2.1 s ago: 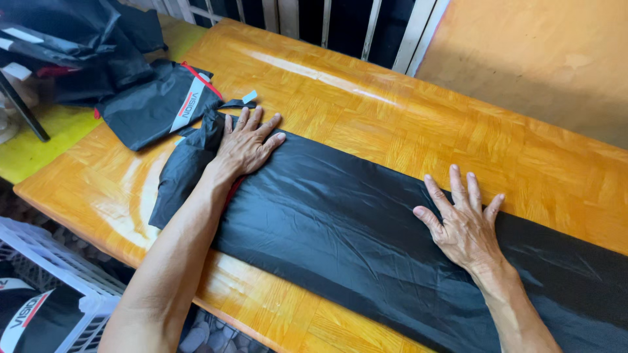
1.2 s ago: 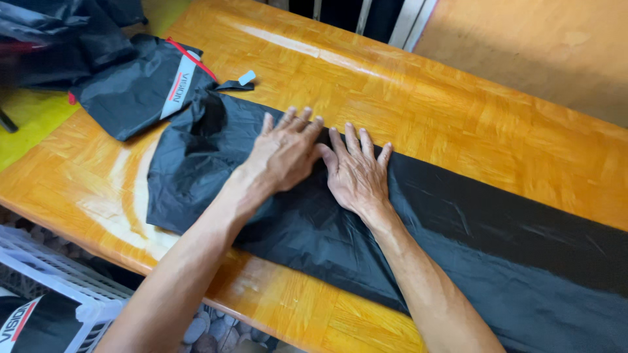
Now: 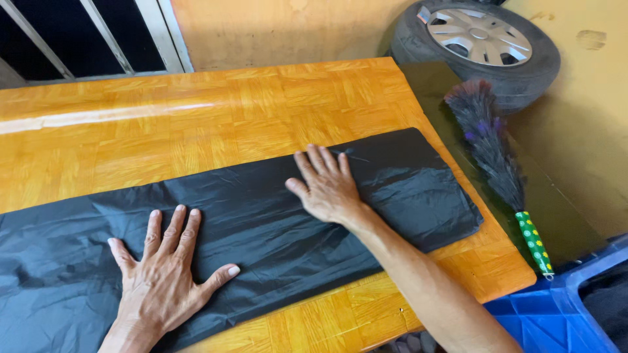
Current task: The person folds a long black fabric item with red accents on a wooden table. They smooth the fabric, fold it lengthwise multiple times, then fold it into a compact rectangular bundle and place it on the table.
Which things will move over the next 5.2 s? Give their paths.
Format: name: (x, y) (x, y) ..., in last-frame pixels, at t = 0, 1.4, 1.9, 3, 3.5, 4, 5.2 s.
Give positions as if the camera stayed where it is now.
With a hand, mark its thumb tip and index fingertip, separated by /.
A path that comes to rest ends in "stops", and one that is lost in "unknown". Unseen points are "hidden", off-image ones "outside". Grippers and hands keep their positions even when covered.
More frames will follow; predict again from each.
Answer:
long black fabric garment with red accents: (167, 257) (197, 258) (219, 248) (237, 249) (232, 251) (224, 251) (232, 248)
left hand: (236, 268)/(197, 212) (246, 283)/(196, 213) (215, 283)/(196, 227) (102, 298)/(51, 275) (151, 263)/(122, 231) (127, 263)/(104, 230) (33, 244)/outside
right hand: (289, 181)/(297, 151) (288, 227)/(287, 180) (241, 232)/(244, 190) (246, 236)/(244, 189) (236, 232)/(241, 189) (126, 259)/(130, 217) (114, 291)/(126, 216)

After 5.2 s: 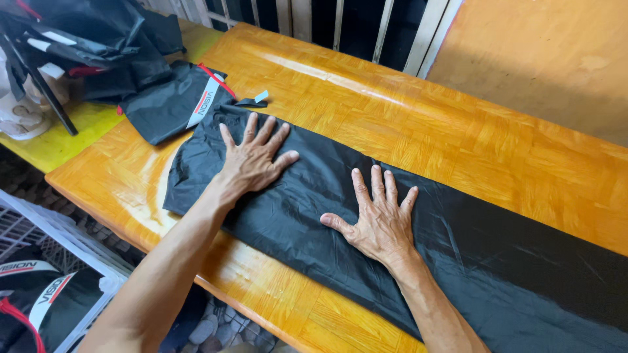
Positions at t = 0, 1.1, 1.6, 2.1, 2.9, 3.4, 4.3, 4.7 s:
long black fabric garment with red accents: (407, 250) (402, 243) (413, 254) (405, 253) (399, 247) (391, 247) (409, 245) (438, 199)
left hand: (299, 153)/(287, 128) (256, 181)/(240, 154) (292, 184)/(284, 153) (351, 166)/(340, 140) (356, 162)/(355, 148) (351, 166)/(353, 154) (344, 156)/(352, 155) (329, 143)/(339, 154)
right hand: (323, 217)/(355, 171) (321, 217)/(354, 173) (321, 216)/(354, 173) (322, 217)/(354, 172) (475, 224)/(494, 202) (483, 228)/(499, 211) (506, 225)/(510, 216) (599, 287)/(627, 301)

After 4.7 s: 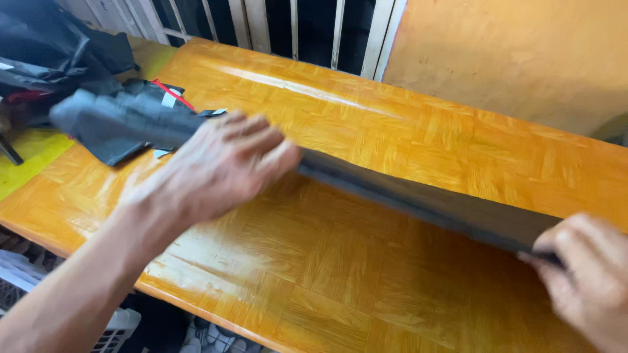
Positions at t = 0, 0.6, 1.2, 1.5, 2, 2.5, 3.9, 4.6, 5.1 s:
long black fabric garment with red accents: (378, 188) (374, 260) (364, 257) (350, 252) (326, 238) (332, 238) (367, 259) (363, 258) (366, 262)
left hand: (273, 148)/(281, 156) (293, 307)/(276, 254) (293, 203)/(265, 161) (301, 207)/(273, 158) (307, 215)/(298, 168) (296, 226)/(293, 170) (254, 207)/(240, 167) (216, 209)/(195, 183) (222, 189)/(199, 165)
right hand: (521, 249)/(544, 257) (393, 275)/(403, 231) (379, 285)/(386, 236) (348, 258)/(367, 208) (453, 246)/(472, 218) (528, 267)/(566, 240) (358, 302)/(366, 249) (361, 304)/(369, 248) (352, 311)/(368, 249)

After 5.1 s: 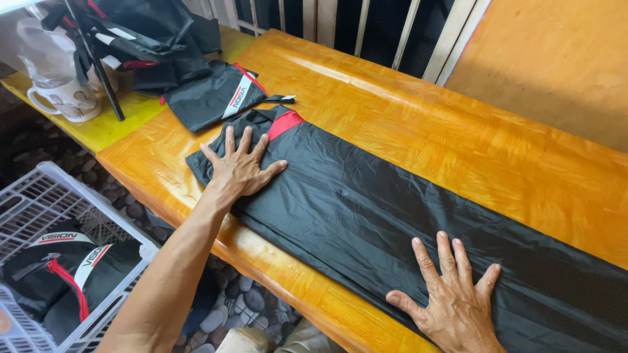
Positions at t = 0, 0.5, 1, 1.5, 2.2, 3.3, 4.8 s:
long black fabric garment with red accents: (412, 253) (410, 247) (412, 248) (380, 228) (414, 224) (427, 244) (414, 259)
left hand: (287, 160)/(268, 136) (375, 228)/(384, 198) (379, 237)/(379, 222) (393, 329)/(428, 259) (396, 303)/(431, 246) (420, 316)/(443, 257) (283, 204)/(266, 207)
right hand: (390, 297)/(416, 241) (384, 295)/(414, 238) (390, 292)/(421, 247) (406, 307)/(433, 252) (556, 328)/(612, 304) (444, 198)/(457, 193) (418, 291)/(417, 286)

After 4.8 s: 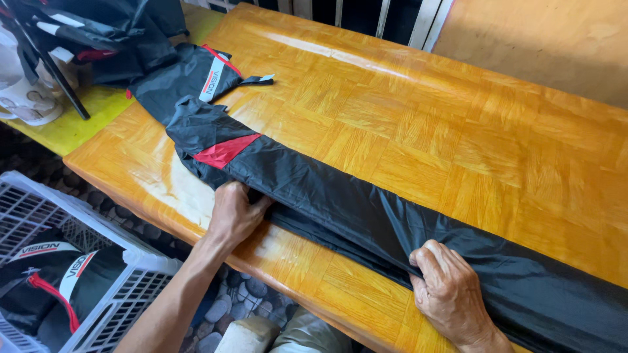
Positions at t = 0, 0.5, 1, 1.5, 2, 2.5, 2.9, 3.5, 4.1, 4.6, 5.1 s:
long black fabric garment with red accents: (412, 240) (411, 243) (423, 248) (410, 239) (379, 223) (382, 224) (392, 230) (391, 230) (382, 227) (391, 228) (394, 232)
left hand: (272, 195)/(255, 200) (263, 179)/(245, 153) (338, 227)/(315, 182) (364, 242)/(391, 230) (366, 236)/(388, 232) (353, 250)/(371, 235) (355, 244)/(372, 238) (383, 270)/(392, 249) (376, 264)/(411, 267) (380, 261)/(406, 268) (424, 322)/(461, 254)
right hand: (418, 271)/(417, 268) (415, 278)/(413, 266) (421, 282)/(415, 268) (406, 271)/(419, 262) (421, 288)/(442, 249) outside/(604, 331) outside outside outside (500, 268)/(535, 236) (482, 277)/(528, 244)

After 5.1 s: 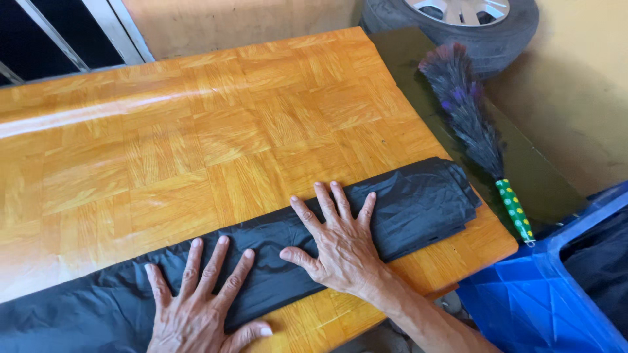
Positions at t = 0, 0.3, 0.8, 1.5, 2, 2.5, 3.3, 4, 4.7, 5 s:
long black fabric garment with red accents: (177, 294) (160, 272) (167, 256) (150, 267) (153, 263) (161, 262) (183, 254) (189, 256) (166, 260) (157, 267)
left hand: (273, 331)/(251, 254) (262, 271)/(245, 217) (285, 235)/(278, 187) (261, 242)/(241, 196) (257, 244)/(233, 193) (262, 244)/(236, 191) (141, 278)/(111, 237) (51, 299)/(22, 263) (8, 306)/outside outside
right hand: (281, 254)/(292, 199) (272, 214)/(279, 168) (280, 209)/(286, 163) (353, 164)/(371, 135) (275, 202)/(279, 162) (359, 154)/(387, 126) (232, 215)/(224, 185) (115, 270)/(102, 232) (18, 326)/outside (13, 327)/outside

